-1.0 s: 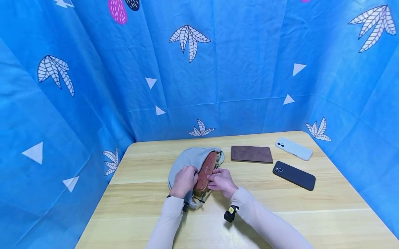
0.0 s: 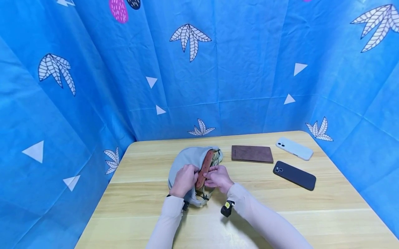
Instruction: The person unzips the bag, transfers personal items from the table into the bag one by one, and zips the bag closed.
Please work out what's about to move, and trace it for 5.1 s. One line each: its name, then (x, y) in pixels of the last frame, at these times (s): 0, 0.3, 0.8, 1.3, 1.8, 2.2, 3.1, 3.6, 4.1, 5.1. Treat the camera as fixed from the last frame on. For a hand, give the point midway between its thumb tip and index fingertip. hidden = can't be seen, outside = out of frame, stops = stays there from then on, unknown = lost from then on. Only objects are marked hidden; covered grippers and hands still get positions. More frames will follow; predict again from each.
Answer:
right hand: (203, 174) (202, 175) (201, 178) (199, 176) (199, 175) (202, 176) (197, 177) stops

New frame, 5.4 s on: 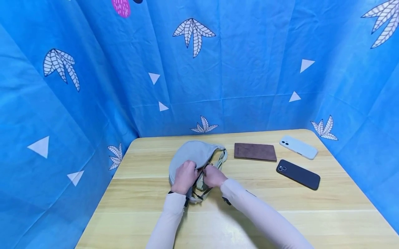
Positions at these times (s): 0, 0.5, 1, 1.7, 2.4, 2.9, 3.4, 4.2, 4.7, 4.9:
right hand: (203, 179) (204, 180) (210, 167) (210, 165) (211, 167) (210, 166) (209, 168) (208, 166) (211, 164) (221, 155)

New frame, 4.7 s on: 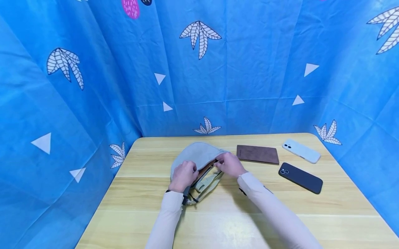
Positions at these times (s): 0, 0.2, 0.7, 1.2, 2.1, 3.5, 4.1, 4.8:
dark brown flat wallet: (257, 154) (257, 154) (257, 154) (257, 154) (258, 154) (258, 156) (257, 158) (257, 163)
right hand: (214, 165) (223, 157) (252, 146) (265, 145) (266, 150) (268, 153) (268, 154) (266, 161)

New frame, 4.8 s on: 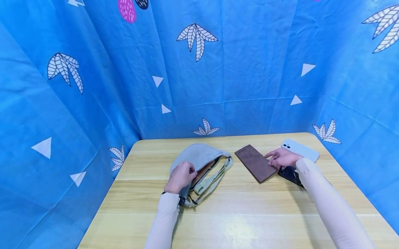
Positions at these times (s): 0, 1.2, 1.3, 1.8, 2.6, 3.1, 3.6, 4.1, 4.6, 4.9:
dark brown flat wallet: (256, 163) (250, 168) (249, 167) (250, 168) (249, 168) (244, 169) (242, 172) (239, 175) (235, 179) (233, 180)
right hand: (265, 161) (260, 170) (260, 170) (261, 171) (259, 172) (254, 174) (252, 177) (249, 181) (245, 184) (242, 186)

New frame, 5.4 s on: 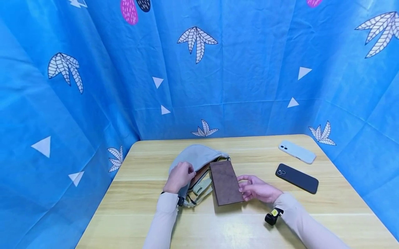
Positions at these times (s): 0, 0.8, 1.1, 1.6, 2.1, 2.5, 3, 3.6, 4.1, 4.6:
dark brown flat wallet: (226, 183) (220, 183) (217, 180) (212, 176) (208, 176) (207, 175) (206, 175) (204, 174) (203, 173) (203, 171)
right hand: (236, 188) (229, 188) (226, 186) (221, 183) (216, 182) (213, 182) (209, 182) (205, 180) (202, 178) (200, 176)

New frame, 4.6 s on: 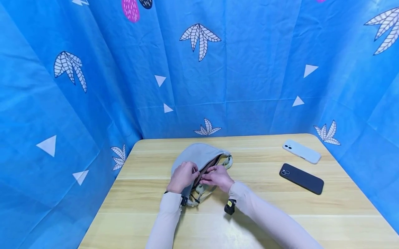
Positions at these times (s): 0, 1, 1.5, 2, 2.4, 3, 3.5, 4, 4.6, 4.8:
right hand: (202, 175) (196, 176) (194, 177) (197, 177) (211, 177) (251, 164) (276, 161) (295, 160) (308, 158) (311, 157)

